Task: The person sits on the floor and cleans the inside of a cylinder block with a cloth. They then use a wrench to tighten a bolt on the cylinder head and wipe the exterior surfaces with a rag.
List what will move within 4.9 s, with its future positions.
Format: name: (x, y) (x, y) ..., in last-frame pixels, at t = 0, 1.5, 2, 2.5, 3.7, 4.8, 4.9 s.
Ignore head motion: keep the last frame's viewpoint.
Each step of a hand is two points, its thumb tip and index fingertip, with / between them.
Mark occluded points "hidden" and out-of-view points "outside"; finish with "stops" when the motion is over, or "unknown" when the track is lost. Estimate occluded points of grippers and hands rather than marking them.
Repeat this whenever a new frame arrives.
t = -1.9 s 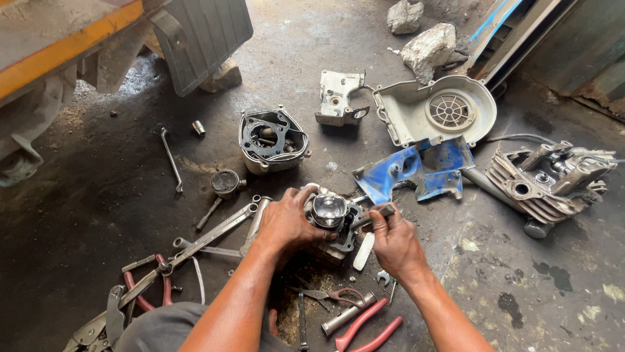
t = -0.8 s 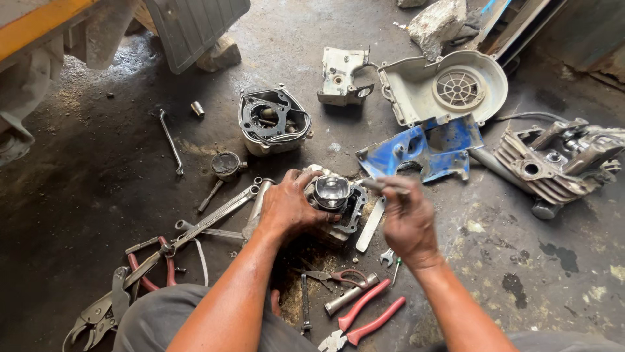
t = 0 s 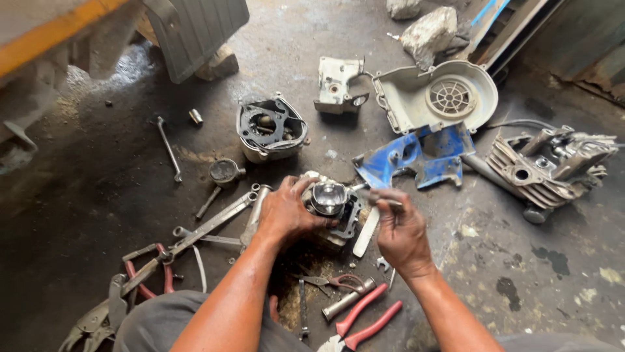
short steel rod tool: (379, 198) (361, 190) (363, 191) (419, 142) (358, 185) (363, 188) (363, 187)
right hand: (379, 204)/(379, 197) (364, 218)/(357, 205) (370, 195)/(367, 198) (419, 152)/(410, 143) (361, 197)/(354, 192) (353, 186)/(352, 188) (354, 190)/(354, 193)

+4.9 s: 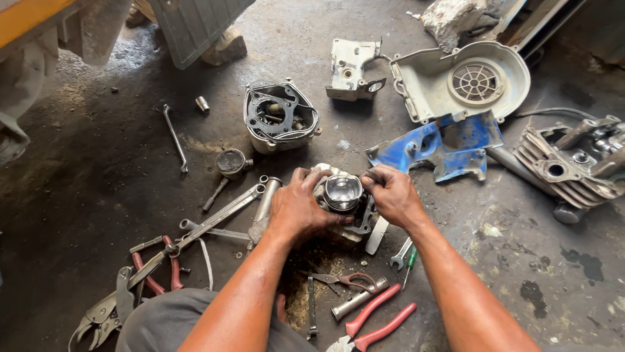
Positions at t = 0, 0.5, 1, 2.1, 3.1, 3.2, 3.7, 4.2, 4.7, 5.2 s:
short steel rod tool: (374, 177) (374, 177) (374, 181) (377, 187) (398, 202) (399, 202) (389, 203) (389, 202) (395, 192) (395, 192)
left hand: (349, 225)/(328, 173) (350, 226)/(330, 174) (343, 220)/(316, 168) (341, 229)/(326, 171) stops
right hand: (364, 180)/(364, 183) (367, 184)/(370, 172) (361, 194)/(381, 179) (362, 208)/(381, 188) (389, 207)/(386, 199) (395, 204)/(390, 196) (387, 204)/(386, 196) (383, 205)/(380, 202) (397, 197)/(394, 191) (400, 197)/(399, 188)

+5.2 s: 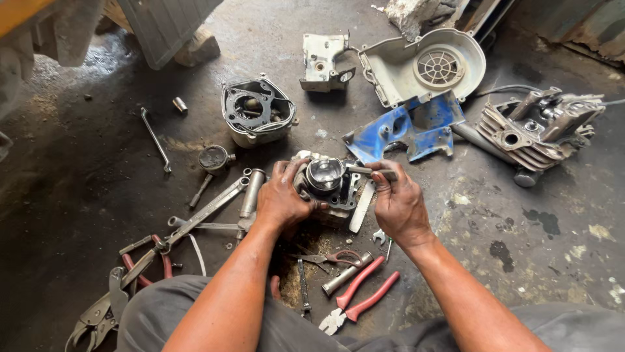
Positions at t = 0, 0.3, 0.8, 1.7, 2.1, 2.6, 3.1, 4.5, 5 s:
right hand: (378, 176)/(376, 168) (375, 172)/(372, 168) (380, 170)/(379, 165) (371, 177)/(369, 173) (378, 174)/(373, 173) (369, 179)/(369, 173) (367, 183)/(362, 182) (376, 175)/(376, 170) (375, 179)/(374, 177)

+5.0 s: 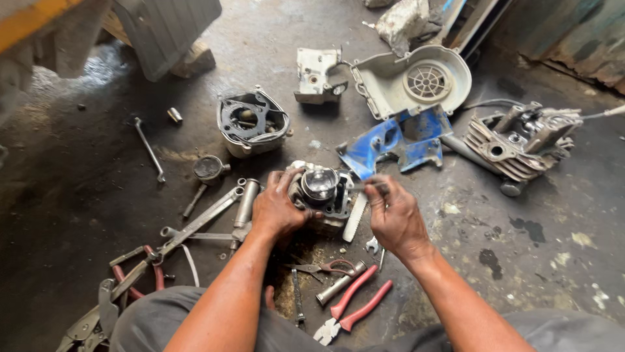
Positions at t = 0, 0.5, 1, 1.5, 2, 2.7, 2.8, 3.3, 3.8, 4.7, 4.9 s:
short steel rod tool: (374, 186) (359, 198) (380, 195) (382, 188) (361, 204) (371, 188) (377, 190) (377, 184) (354, 201) (357, 197) (352, 197)
right hand: (369, 188)/(368, 187) (355, 197)/(356, 196) (375, 197)/(370, 189) (382, 188)/(379, 187) (360, 203)/(359, 200) (376, 189)/(372, 186) (370, 192)/(363, 190) (378, 186)/(374, 186) (350, 204)/(353, 196) (343, 204)/(353, 209) (340, 202)/(350, 209)

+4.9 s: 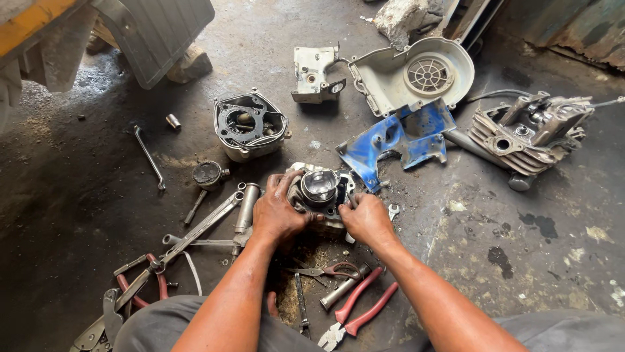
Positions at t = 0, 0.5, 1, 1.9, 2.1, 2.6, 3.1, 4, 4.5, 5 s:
short steel rod tool: (352, 200) (345, 209) (350, 185) (434, 295) (556, 349) (479, 239) (417, 229) (417, 229) hidden hidden
flat metal scraper blade: (350, 237) (350, 237) (350, 237) (350, 237) (350, 237) (350, 237) (358, 214) (375, 210) (354, 194) (353, 188)
left hand: (320, 220)/(301, 170) (320, 219)/(303, 170) (320, 218)/(301, 170) (324, 206)/(300, 171) (316, 212)/(296, 181) (345, 204)/(294, 178) (340, 196)/(298, 178) (340, 201)/(297, 177) (336, 200)/(298, 178) (334, 199)/(297, 180)
right hand: (340, 206)/(351, 213) (332, 214)/(342, 206) (335, 193)/(336, 190) (389, 240)/(375, 228) (403, 219)/(398, 216) (404, 197)/(412, 195) (365, 240)/(353, 221) (378, 216)/(372, 211) (355, 196)/(359, 193) (353, 190)/(359, 189)

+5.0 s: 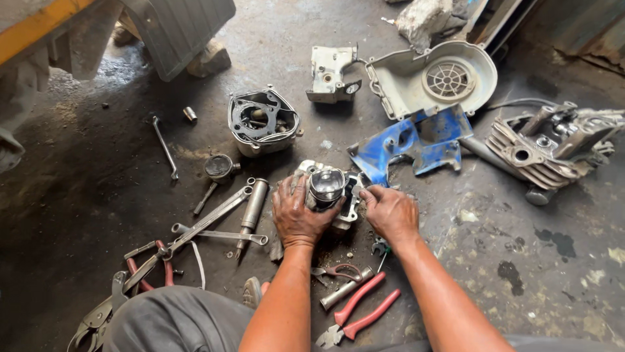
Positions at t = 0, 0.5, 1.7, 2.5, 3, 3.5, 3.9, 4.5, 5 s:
flat metal scraper blade: (360, 190) (361, 189) (361, 197) (363, 206) (359, 198) (359, 197) (357, 209) (380, 184) (365, 188)
right hand: (362, 191)/(367, 191) (362, 194)/(366, 194) (360, 196)/(370, 196) (362, 205)/(369, 206) (358, 198)/(368, 200) (360, 198)/(371, 203) (358, 212)/(364, 213) (375, 180)/(387, 191) (369, 198)/(371, 176)

